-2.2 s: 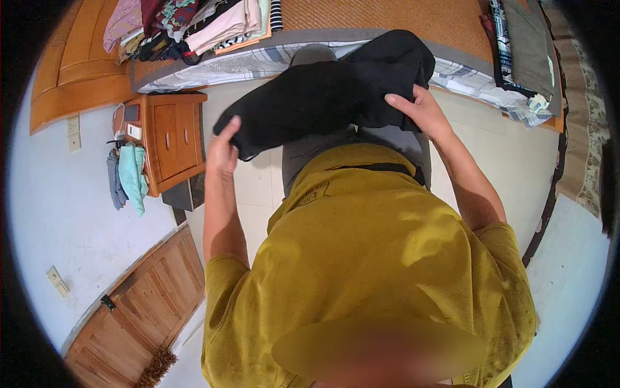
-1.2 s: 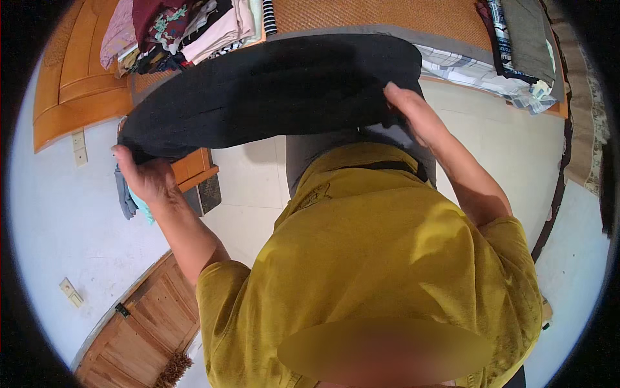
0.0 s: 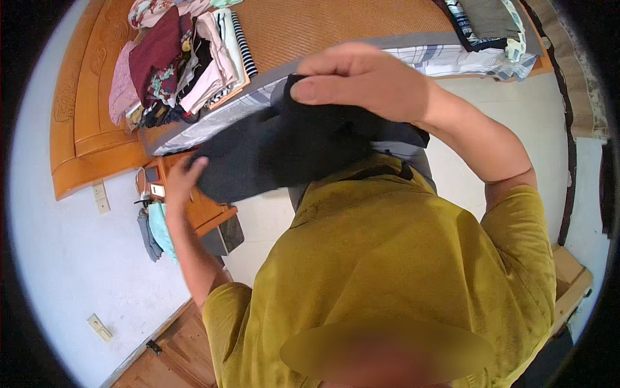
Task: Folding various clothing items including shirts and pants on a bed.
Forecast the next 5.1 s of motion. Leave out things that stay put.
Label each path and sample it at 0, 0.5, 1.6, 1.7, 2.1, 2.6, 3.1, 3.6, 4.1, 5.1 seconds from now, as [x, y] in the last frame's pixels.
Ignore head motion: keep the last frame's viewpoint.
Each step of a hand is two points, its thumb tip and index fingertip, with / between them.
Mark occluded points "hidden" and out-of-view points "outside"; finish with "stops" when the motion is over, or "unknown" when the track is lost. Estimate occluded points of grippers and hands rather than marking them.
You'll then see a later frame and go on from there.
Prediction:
black pants: [295, 144] [302, 119] [308, 116] [307, 118] [301, 125] [293, 131] [276, 123] [274, 130] [274, 137] [290, 78]
left hand: [203, 160]/[192, 155] [278, 85]/[280, 77] [206, 149]/[203, 126] [210, 156]/[210, 131] [178, 157]/[180, 145] [177, 171]/[176, 151] [161, 166]/[152, 140] [144, 174]/[140, 151] [151, 188]/[146, 160] [171, 21]/[174, 0]
right hand: [297, 94]/[319, 105] [313, 95]/[321, 70] [428, 115]/[434, 106] [422, 131]/[430, 123] [402, 138]/[398, 125] [404, 125]/[404, 115] [449, 73]/[433, 58] [419, 101]/[416, 96] [401, 74]/[400, 75] [453, 87]/[451, 80]

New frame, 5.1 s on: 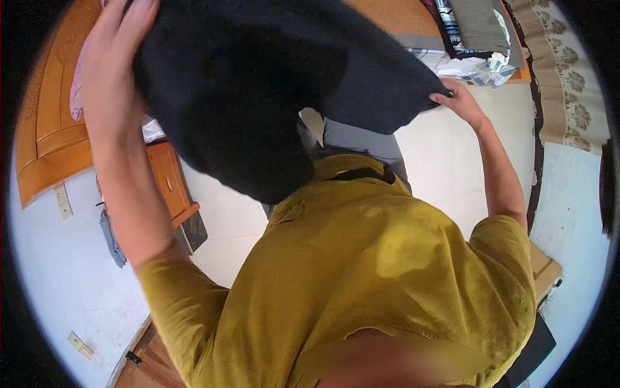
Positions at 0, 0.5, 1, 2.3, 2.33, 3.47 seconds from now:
black pants: [276, 78] [496, 54] [312, 56] [288, 58] [289, 59] [279, 59]
right hand: [436, 96]/[434, 88] [508, 100]/[503, 88] [435, 193]/[415, 177] [353, 48]/[355, 45] [357, 61]/[360, 57] [352, 70]/[344, 47]

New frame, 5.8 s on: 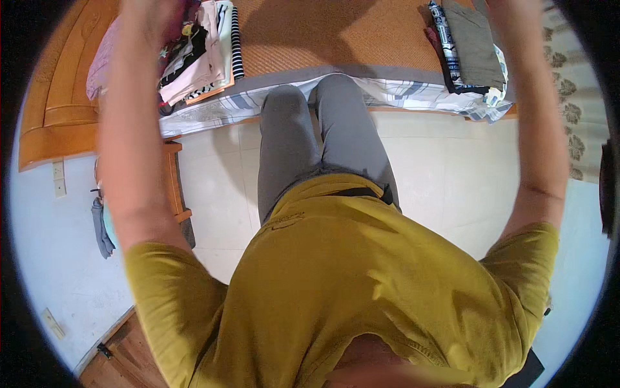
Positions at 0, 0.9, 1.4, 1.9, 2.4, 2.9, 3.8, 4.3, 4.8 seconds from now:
black pants: hidden [296, 110] [300, 108] [302, 106] [291, 102] [301, 110] [289, 99] [293, 116] [302, 115]
left hand: outside [218, 173]/[222, 167] [287, 169]/[275, 146] [301, 172]/[293, 147] [316, 159]/[306, 134] [307, 167]/[306, 149] [275, 135]/[263, 121] [266, 144]/[254, 133] [271, 165]/[259, 154]
right hand: outside [278, 190]/[276, 186] [328, 81]/[343, 88] [333, 77]/[330, 64] [302, 42]/[302, 31] [322, 66]/[335, 65] outside [369, 54]/[368, 53] [362, 87]/[364, 90]

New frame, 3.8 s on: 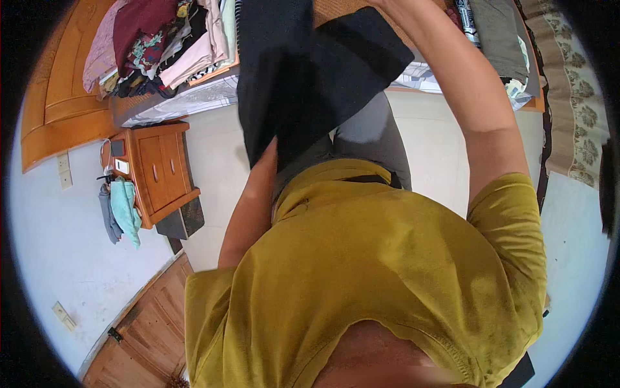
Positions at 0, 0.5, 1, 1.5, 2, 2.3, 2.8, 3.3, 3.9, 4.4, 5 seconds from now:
black pants: [305, 73] [307, 90] [317, 90] [318, 88] [319, 95] [321, 97] [317, 73] [331, 96] [324, 92] [314, 90] [330, 99]
left hand: [287, 110]/[275, 94] [277, 118]/[265, 106] [281, 140]/[269, 128] [283, 144]/[272, 134] unknown
right hand: outside [394, 33]/[392, 33] [383, 67]/[385, 71] [381, 41]/[380, 35] [384, 67]/[386, 63] [384, 67]/[379, 70] [416, 35]/[409, 28] [406, 90]/[402, 91] [403, 68]/[404, 40] [413, 73]/[413, 54] [412, 76]/[405, 76]

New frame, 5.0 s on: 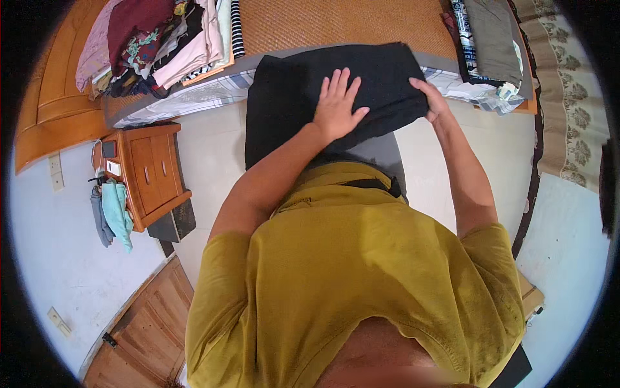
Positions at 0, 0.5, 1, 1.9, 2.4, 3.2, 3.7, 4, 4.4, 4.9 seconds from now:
black pants: [327, 100] [321, 95] [310, 97] [311, 97] [355, 79] [353, 78] [349, 72] [356, 76] [363, 80] [501, 21]
left hand: [364, 106]/[357, 76] [377, 125]/[377, 101] [369, 152]/[371, 144] [258, 105]/[266, 99] [363, 62]/[353, 42] [394, 122]/[399, 102] [392, 140]/[405, 121] [390, 159]/[404, 153] [388, 168]/[396, 166] [377, 145]/[384, 145]
right hand: [411, 81]/[403, 80] [359, 94]/[364, 68] [335, 95]/[330, 82] [331, 98]/[326, 81] [341, 121]/[329, 106] [316, 85]/[310, 79] [345, 63]/[347, 40] [371, 91]/[384, 71] [375, 105]/[376, 97] [518, 40]/[510, 33]

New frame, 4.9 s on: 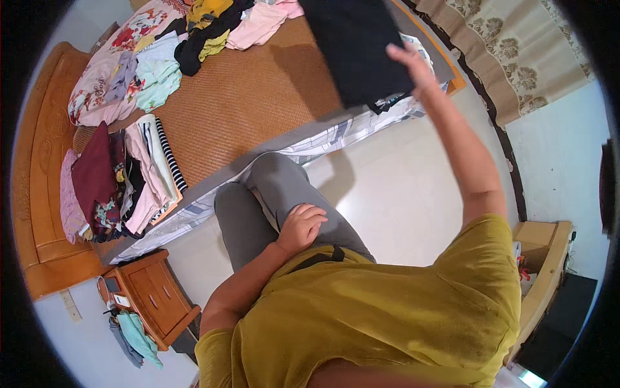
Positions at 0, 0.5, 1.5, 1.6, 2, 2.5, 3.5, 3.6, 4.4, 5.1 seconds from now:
black pants: [358, 47] [391, 50] [385, 45] stops
pale pink garment: [256, 25] [256, 25] [256, 25] [256, 25] [256, 25] [256, 25] [224, 166] [227, 169] [234, 172] [262, 211]
left hand: [318, 224]/[323, 220] [322, 213]/[328, 210] [212, 156]/[203, 144] [209, 161]/[200, 148] [203, 166]/[194, 152] [208, 165]/[199, 150] [206, 162]/[204, 152] [208, 159]/[214, 149] [220, 225]/[223, 220] [238, 214]/[237, 195]
right hand: [390, 48]/[385, 43] [412, 63]/[418, 54] [351, 71]/[343, 64] [363, 57]/[353, 45] [382, 50]/[392, 38] [316, 38]/[314, 35] [238, 100]/[232, 99] [246, 97]/[236, 94] [239, 150]/[228, 146] [274, 188]/[267, 181]

